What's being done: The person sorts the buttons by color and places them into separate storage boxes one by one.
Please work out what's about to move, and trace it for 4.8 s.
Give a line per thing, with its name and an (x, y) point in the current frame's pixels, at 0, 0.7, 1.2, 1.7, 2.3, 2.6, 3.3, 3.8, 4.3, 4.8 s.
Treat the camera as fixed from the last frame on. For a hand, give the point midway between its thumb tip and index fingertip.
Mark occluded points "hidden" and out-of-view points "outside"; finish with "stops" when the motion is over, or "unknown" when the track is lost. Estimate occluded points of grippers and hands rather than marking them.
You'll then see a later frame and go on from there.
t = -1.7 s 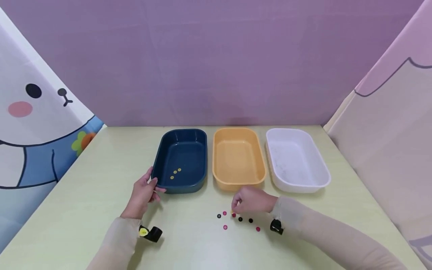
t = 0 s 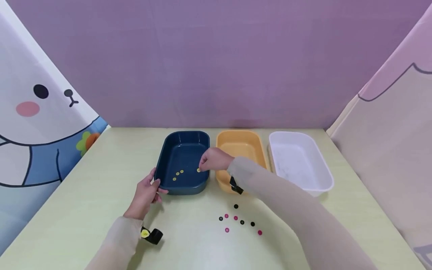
yellow button: (198, 170) (186, 164) (177, 163) (180, 158) (182, 162) (185, 170) stops
right hand: (198, 171) (186, 165) (179, 162) (183, 156) (183, 160) (185, 160) (198, 158) (231, 169) (247, 193) (248, 222)

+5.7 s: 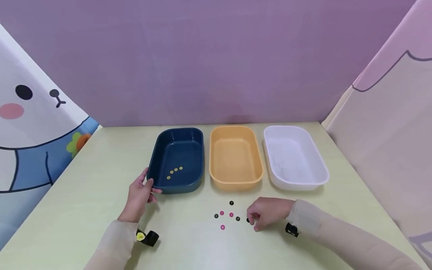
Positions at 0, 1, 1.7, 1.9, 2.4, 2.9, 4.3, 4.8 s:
pink button: hidden (258, 218) (251, 204) (249, 198) (245, 182) (236, 162) (219, 158) (220, 161)
right hand: (254, 229) (258, 219) (252, 204) (250, 199) (247, 182) (236, 162) (221, 158) (223, 161)

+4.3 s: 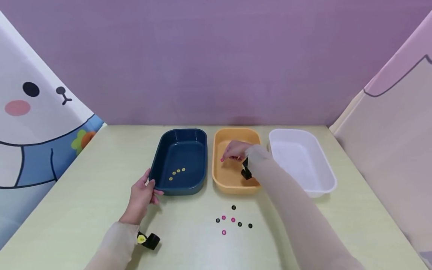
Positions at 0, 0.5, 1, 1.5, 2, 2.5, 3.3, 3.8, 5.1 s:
pink button: (233, 220) (233, 220) (233, 220) (233, 220) (233, 220) (233, 220) (233, 221) (234, 222) (251, 207)
right hand: (225, 161) (226, 164) (227, 165) (220, 164) (225, 211) (230, 225) (232, 225) (234, 224) (250, 209)

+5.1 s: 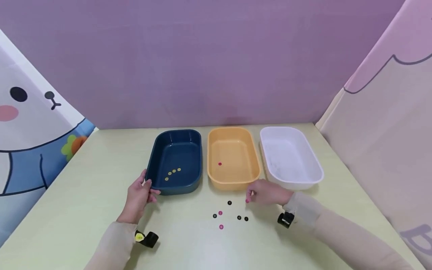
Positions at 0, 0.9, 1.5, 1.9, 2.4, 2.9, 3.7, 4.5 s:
pink button: (247, 201) (232, 160) (227, 152) (222, 148) (224, 157) (226, 158) stops
right hand: (247, 202) (233, 161) (228, 152) (224, 148) (226, 157) (228, 158) (229, 162) (219, 160)

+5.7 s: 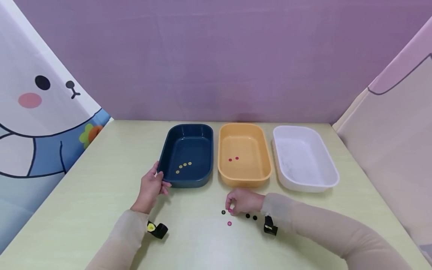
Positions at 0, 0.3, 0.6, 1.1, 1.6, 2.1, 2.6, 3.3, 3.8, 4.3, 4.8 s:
pink button: (230, 211) (231, 211) (230, 212) (232, 212) (236, 206) (249, 202) (250, 172) (248, 151) (244, 147) (240, 147) (242, 153)
right hand: (227, 214) (228, 215) (229, 215) (231, 216) (235, 209) (248, 202) (250, 173) (247, 151) (244, 148) (241, 146) (243, 152)

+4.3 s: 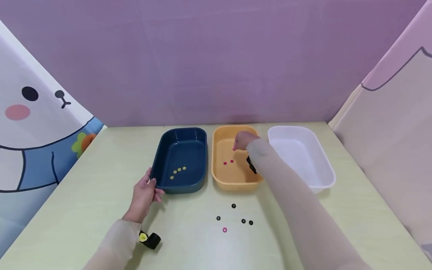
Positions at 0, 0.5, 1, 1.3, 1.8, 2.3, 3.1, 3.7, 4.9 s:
pink button: (234, 149) (237, 156) (238, 160) stops
pink button: (225, 229) (225, 229) (225, 229) (225, 229) (225, 229) (225, 229) (225, 229) (223, 230) (235, 178)
right hand: (235, 149) (238, 155) (240, 158) (238, 154) (222, 163) (211, 201) (222, 231) (222, 233) (235, 180)

